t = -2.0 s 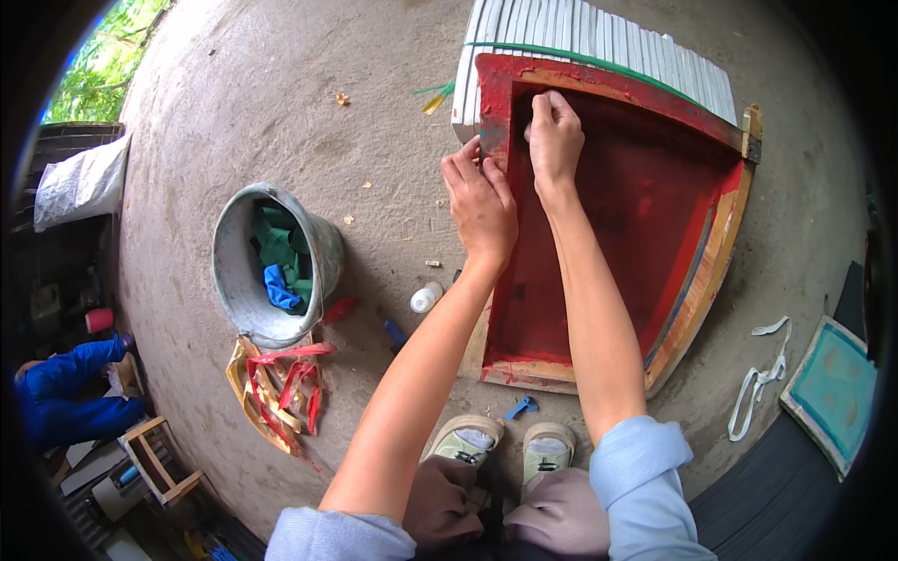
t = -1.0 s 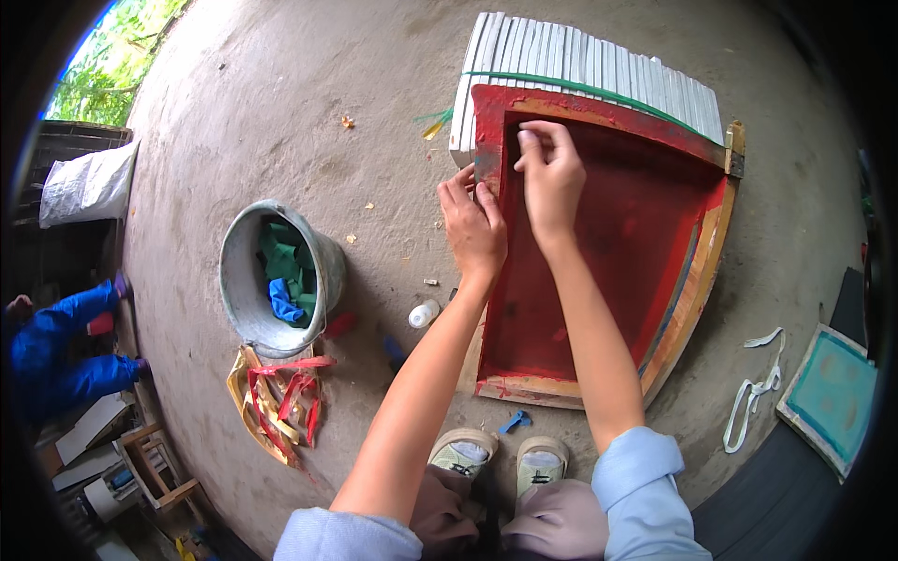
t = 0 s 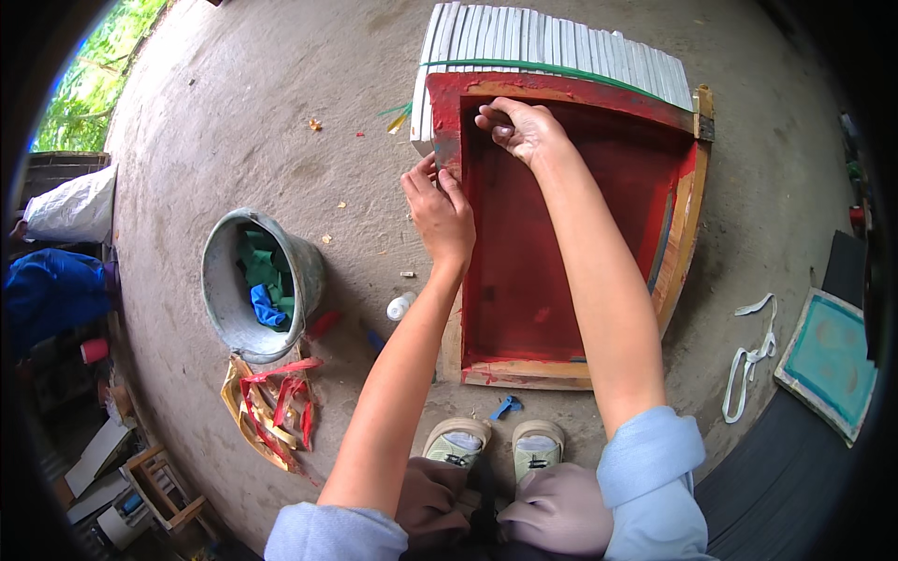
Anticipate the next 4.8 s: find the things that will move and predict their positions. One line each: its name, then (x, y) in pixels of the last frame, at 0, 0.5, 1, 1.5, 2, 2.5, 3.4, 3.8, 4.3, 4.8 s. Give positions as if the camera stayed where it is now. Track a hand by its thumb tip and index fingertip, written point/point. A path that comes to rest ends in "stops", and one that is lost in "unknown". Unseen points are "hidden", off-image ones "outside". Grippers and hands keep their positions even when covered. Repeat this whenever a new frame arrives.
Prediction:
right hand: (490, 102)/(485, 105) (494, 106)/(492, 112) (501, 111)/(492, 115) (490, 142)/(484, 148) (488, 112)/(503, 112) (482, 107)/(498, 113) (498, 103)/(504, 110) (487, 101)/(502, 112) (465, 115)/(470, 117) (466, 63)/(462, 63)

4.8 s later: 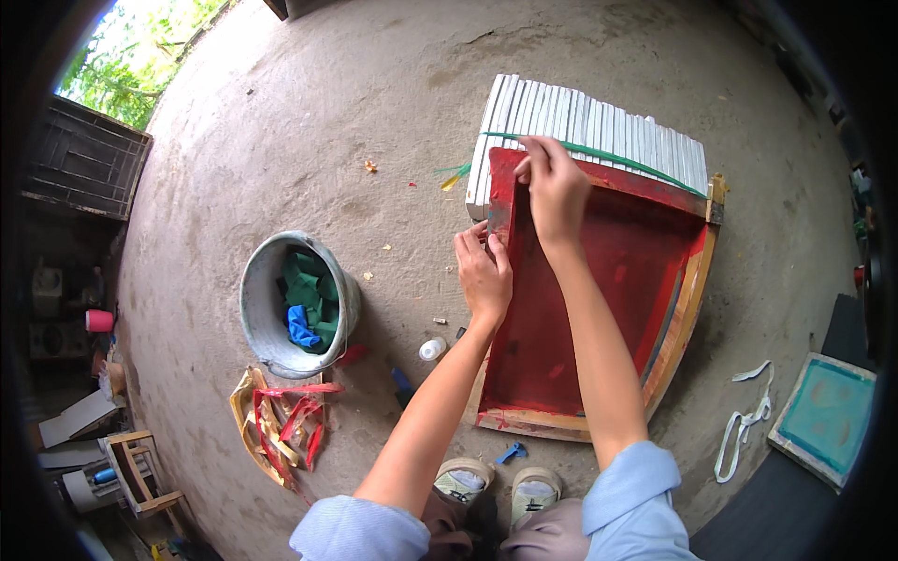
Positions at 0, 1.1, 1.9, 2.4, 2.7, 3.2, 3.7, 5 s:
left hand: (491, 237)/(482, 227) (488, 238)/(478, 229) (490, 233)/(480, 225) (490, 234)/(480, 226) (498, 232)/(489, 224) (504, 232)/(487, 219) (479, 337)/(474, 311) (512, 305)/(516, 296)
right hand: (526, 144)/(521, 142) (543, 185)/(543, 196) (548, 179)/(554, 187) (550, 185)/(539, 187) (551, 194)/(553, 212) (644, 328)/(638, 338) (673, 418)/(676, 407) (579, 327)/(583, 326)

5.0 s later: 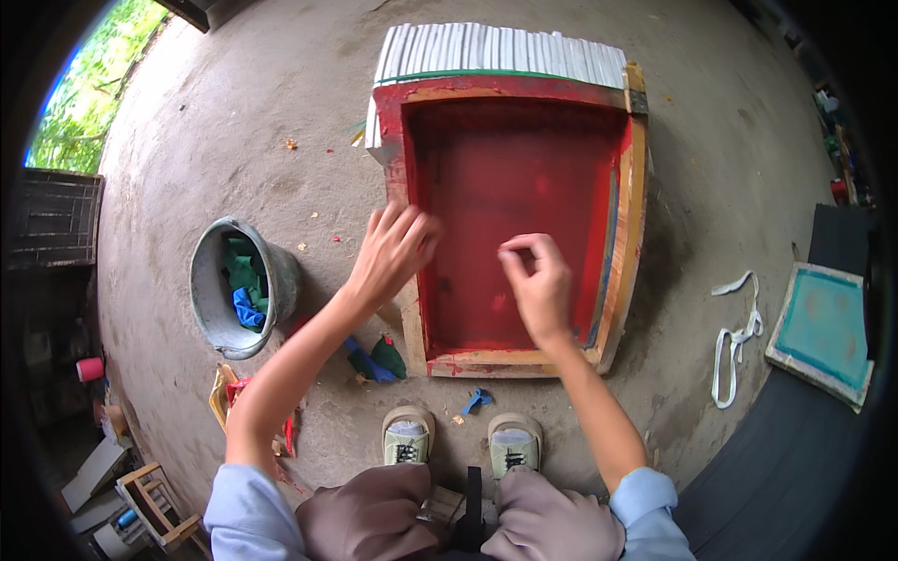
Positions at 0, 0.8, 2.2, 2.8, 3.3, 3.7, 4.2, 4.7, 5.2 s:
large dark green cloth piece: hidden hidden hidden hidden hidden hidden (279, 280) (230, 345) (283, 381)
left hand: (432, 238)/(433, 227) (438, 230)/(391, 186) (395, 220)/(389, 196) (375, 265)/(363, 236) (346, 349)/(348, 337) (284, 375)/(270, 365) (285, 340)/(262, 332) (253, 377)/(203, 327) (288, 382)/(276, 368)
right hand: (509, 248)/(512, 245) (564, 186)/(602, 157) (456, 222)/(443, 193) (514, 286)/(506, 267) (495, 326)/(487, 312) (310, 307)/(297, 302) (286, 288)/(283, 275) (237, 342)/(222, 328) (394, 345)/(389, 336)

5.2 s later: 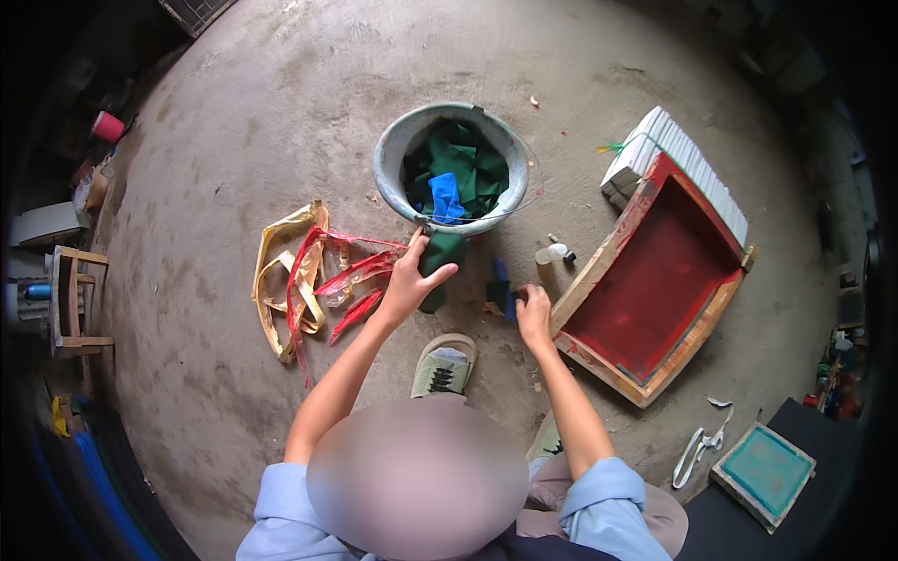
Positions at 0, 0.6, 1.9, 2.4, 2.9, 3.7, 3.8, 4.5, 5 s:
blue utility knife: (505, 288) (518, 264) (639, 256) (627, 286) (602, 279) (573, 268) (576, 268) (590, 288) (665, 274)
large dark green cloth piece: (441, 261) (445, 281) (551, 330) (550, 283) (533, 280) (519, 279) (557, 252) (564, 260) (579, 305)
left hand: (454, 265)/(439, 245) (455, 258)/(450, 260) (586, 303)/(605, 286) (567, 270)/(598, 240) (567, 263)/(598, 223) (536, 249)/(570, 220) (557, 265)/(592, 239) (547, 254)/(587, 229) (593, 297)/(635, 270)
right hand: (517, 298)/(518, 289) (516, 297)/(528, 274) (612, 274)/(613, 254) (635, 310)/(644, 286) (611, 300)/(625, 284) (577, 288)/(590, 283) (583, 288)/(594, 283) (595, 306)/(600, 299) (636, 286)/(644, 283)

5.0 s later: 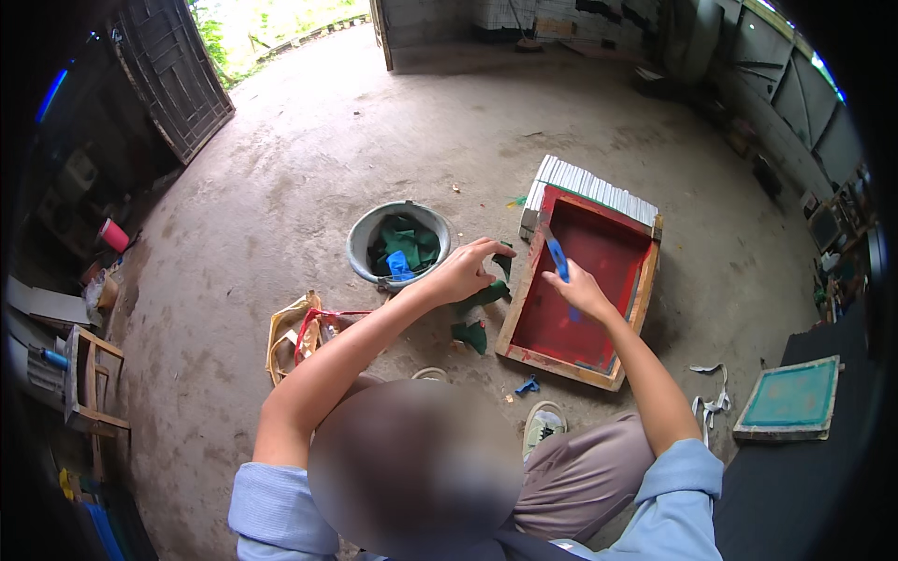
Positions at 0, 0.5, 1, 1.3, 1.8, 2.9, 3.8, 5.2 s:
blue utility knife: (558, 258) (560, 274) (530, 242) (550, 228) (534, 241) (497, 262) (491, 271) (479, 334)
large dark green cloth piece: (485, 289) (490, 327) (511, 311) (516, 285) (488, 257) (478, 272) (482, 277) (416, 254)
left hand: (493, 280)/(513, 253) (508, 300)/(507, 287) (513, 288)/(503, 262) (513, 283)/(510, 260) (484, 247)/(494, 227) (473, 263)/(486, 240) (472, 280)/(493, 261) (451, 306)/(450, 297)
right hand: (544, 278)/(554, 276) (556, 306)/(563, 291) (516, 281)/(523, 265) (529, 267)/(539, 249) (540, 259)/(548, 243) (516, 272)/(517, 270) (508, 284)/(510, 278) (479, 335)/(484, 329)

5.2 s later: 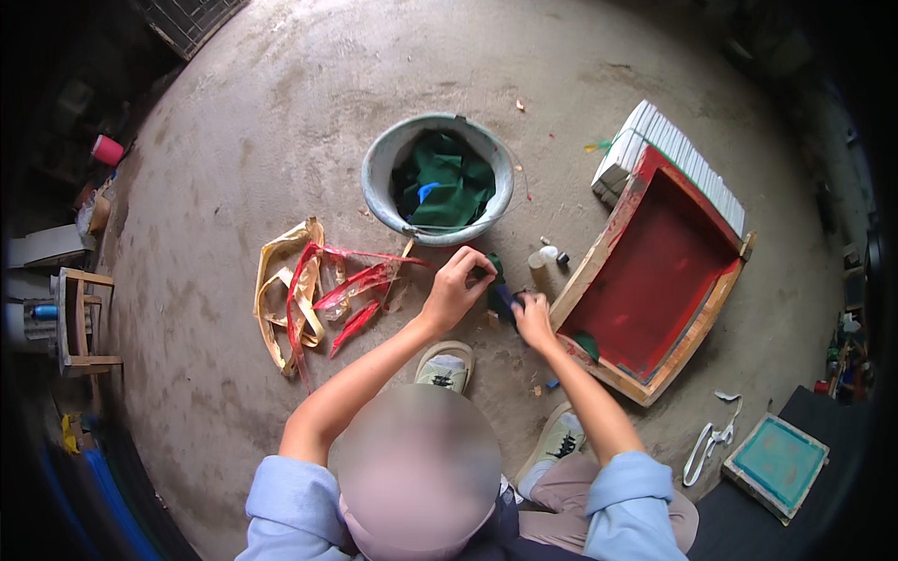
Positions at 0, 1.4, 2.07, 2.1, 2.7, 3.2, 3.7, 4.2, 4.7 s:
small clear plastic bottle with white top: (540, 266) (534, 257) (560, 267) (571, 271) (617, 297) (615, 292) (533, 255) (574, 250) (574, 250)
blue utility knife: (508, 297) (543, 299) stops
small dark green cloth scrap: (492, 268) (622, 310) (610, 314) (614, 313) (626, 311) (622, 309) (607, 299) hidden hidden
left hand: (490, 280)/(491, 268) (535, 268)/(535, 232) (560, 282)/(556, 260) (569, 287)/(564, 265) (605, 310)/(608, 289) (599, 307)/(607, 286) (530, 264)/(526, 245) (595, 270)/(607, 236) (585, 247)/(573, 211)
right hand: (509, 302)/(516, 293) (621, 302)/(627, 305) (611, 308)/(611, 302) (613, 307)/(613, 301) (625, 301)/(621, 295) (624, 299)/(617, 293) (613, 292)/(607, 287) (690, 257)/(704, 247) (597, 276)/(624, 248)

